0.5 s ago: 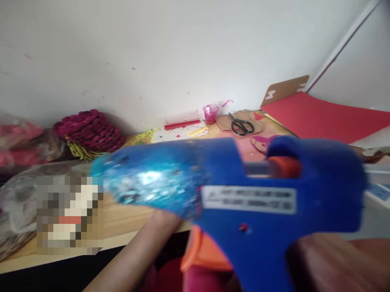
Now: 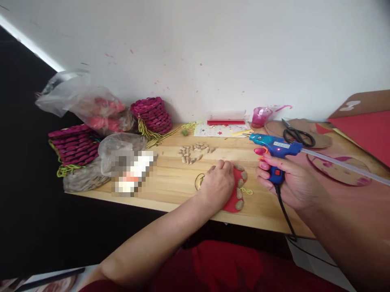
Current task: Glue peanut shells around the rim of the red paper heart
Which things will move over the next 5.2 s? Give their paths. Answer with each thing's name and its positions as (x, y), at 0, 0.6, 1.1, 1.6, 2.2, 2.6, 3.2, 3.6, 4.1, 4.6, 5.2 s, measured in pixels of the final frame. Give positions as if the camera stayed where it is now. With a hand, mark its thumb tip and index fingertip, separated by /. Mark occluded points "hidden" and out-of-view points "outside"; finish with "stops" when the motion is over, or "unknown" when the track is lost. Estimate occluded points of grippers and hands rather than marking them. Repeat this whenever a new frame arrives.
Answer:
blue hot glue gun: (277, 151) (258, 149) (257, 146) (261, 147) (261, 148) (259, 148) stops
left hand: (229, 175)/(229, 171) (229, 174)/(230, 174) (229, 175)/(229, 174) (230, 175)/(230, 168) (177, 151)/(181, 150) (190, 149)/(192, 151) (186, 153)/(189, 155) (190, 151)/(193, 152) (192, 153)/(195, 155) (191, 142)/(190, 146) (180, 139)/(184, 139)
right hand: (261, 157)/(260, 155) (245, 153)/(245, 151) (245, 151)/(244, 148) (248, 152)/(247, 149) (249, 152)/(248, 149) (248, 151)/(247, 150) (248, 150)/(247, 150) (247, 150)/(247, 151) stops

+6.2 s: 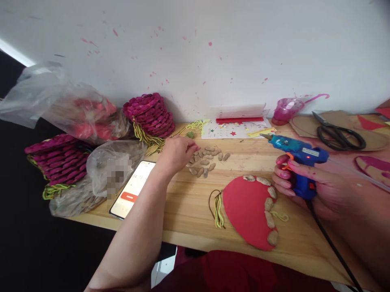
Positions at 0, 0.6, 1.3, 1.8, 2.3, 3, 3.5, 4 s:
blue hot glue gun: (302, 157) (308, 159) (322, 152) (320, 152) stops
red paper heart: (249, 210) (249, 208) (257, 198) (262, 199) (257, 197) stops
small yellow yarn tassel: (218, 210) (218, 210) (236, 232) (222, 226) stops
left hand: (197, 147)/(198, 152) (229, 209)/(226, 192) (251, 240)/(235, 224) (247, 219)/(223, 215) (184, 149)/(191, 149) (188, 149)/(191, 149) (191, 149)/(193, 151) (195, 151)/(201, 150)
right hand: (285, 162)/(281, 164) (286, 162)/(285, 171) (308, 149)/(295, 161) (299, 150)/(292, 160) (298, 153)/(297, 154) (296, 153)/(295, 154) (295, 155)/(296, 154) (294, 156)/(296, 154)

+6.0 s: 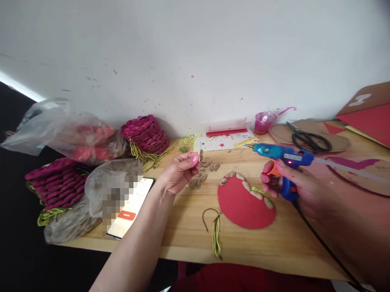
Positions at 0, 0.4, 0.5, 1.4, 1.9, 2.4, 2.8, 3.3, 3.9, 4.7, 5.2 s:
blue hot glue gun: (286, 160) (331, 200) (349, 221) outside outside outside outside outside outside outside outside
peanut shell half: (200, 156) (230, 181) (237, 192) (265, 247) (263, 251) (261, 253) (259, 252) (258, 251) (255, 249) (250, 242) (251, 244)
left hand: (201, 158)/(197, 161) (233, 189)/(224, 188) (239, 198)/(230, 198) (272, 262)/(256, 249) (266, 265)/(253, 250) (265, 269)/(252, 250) (264, 270)/(250, 250) (261, 266)/(250, 250) (259, 265)/(247, 252) (257, 261)/(242, 241) (258, 264)/(243, 244)
right hand: (271, 161)/(267, 171) (321, 201)/(291, 214) (336, 225)/(301, 233) outside outside outside outside outside outside outside outside

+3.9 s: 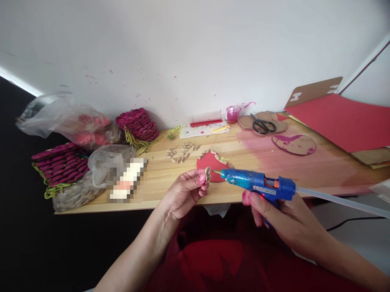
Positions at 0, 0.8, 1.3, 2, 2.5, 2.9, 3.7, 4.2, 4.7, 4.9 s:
blue hot glue gun: (262, 186) (264, 196) (262, 195) (264, 193) (263, 184) (262, 153) (252, 155) stops
peanut shell half: (208, 174) (206, 171) (206, 171) (207, 171) (207, 168) (223, 172) (229, 173) (227, 176) stops
left hand: (207, 177)/(205, 179) (206, 176)/(203, 175) (206, 176)/(203, 175) (207, 176)/(204, 176) (208, 171)/(205, 172) (219, 171)/(219, 172) (224, 170)/(226, 172) (223, 174)/(224, 176) stops
right hand: (250, 193)/(253, 208) (249, 205)/(257, 226) (248, 204)/(258, 227) (249, 201)/(259, 223) (249, 189)/(254, 206) (254, 149)/(249, 159) (246, 154)/(237, 164) (248, 156)/(240, 164) (246, 159)/(241, 171) (245, 159)/(244, 172)

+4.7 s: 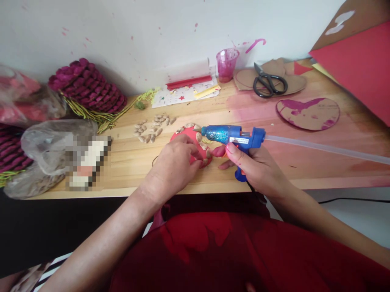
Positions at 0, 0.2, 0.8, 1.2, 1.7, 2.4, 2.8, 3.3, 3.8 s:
left hand: (200, 158)/(202, 160) (201, 158)/(202, 162) (205, 157)/(203, 164) (203, 158)/(203, 162) (200, 159)/(201, 160) (188, 173)/(209, 161) (185, 170)/(203, 157) (202, 164)/(201, 164) (202, 160)/(201, 162)
right hand: (225, 144)/(219, 158) (224, 144)/(222, 161) (224, 145)/(220, 158) (224, 145)/(223, 159) (220, 146)/(213, 154) stops

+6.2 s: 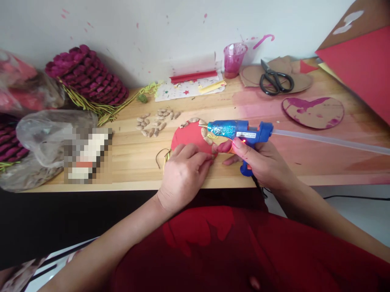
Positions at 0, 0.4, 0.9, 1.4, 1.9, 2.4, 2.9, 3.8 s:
left hand: (210, 159)/(209, 161) (209, 158)/(208, 163) (208, 157)/(208, 164) (209, 156)/(208, 164) (209, 156)/(206, 164) (209, 156)/(207, 164) (209, 156)/(207, 164) (151, 138)/(148, 139)

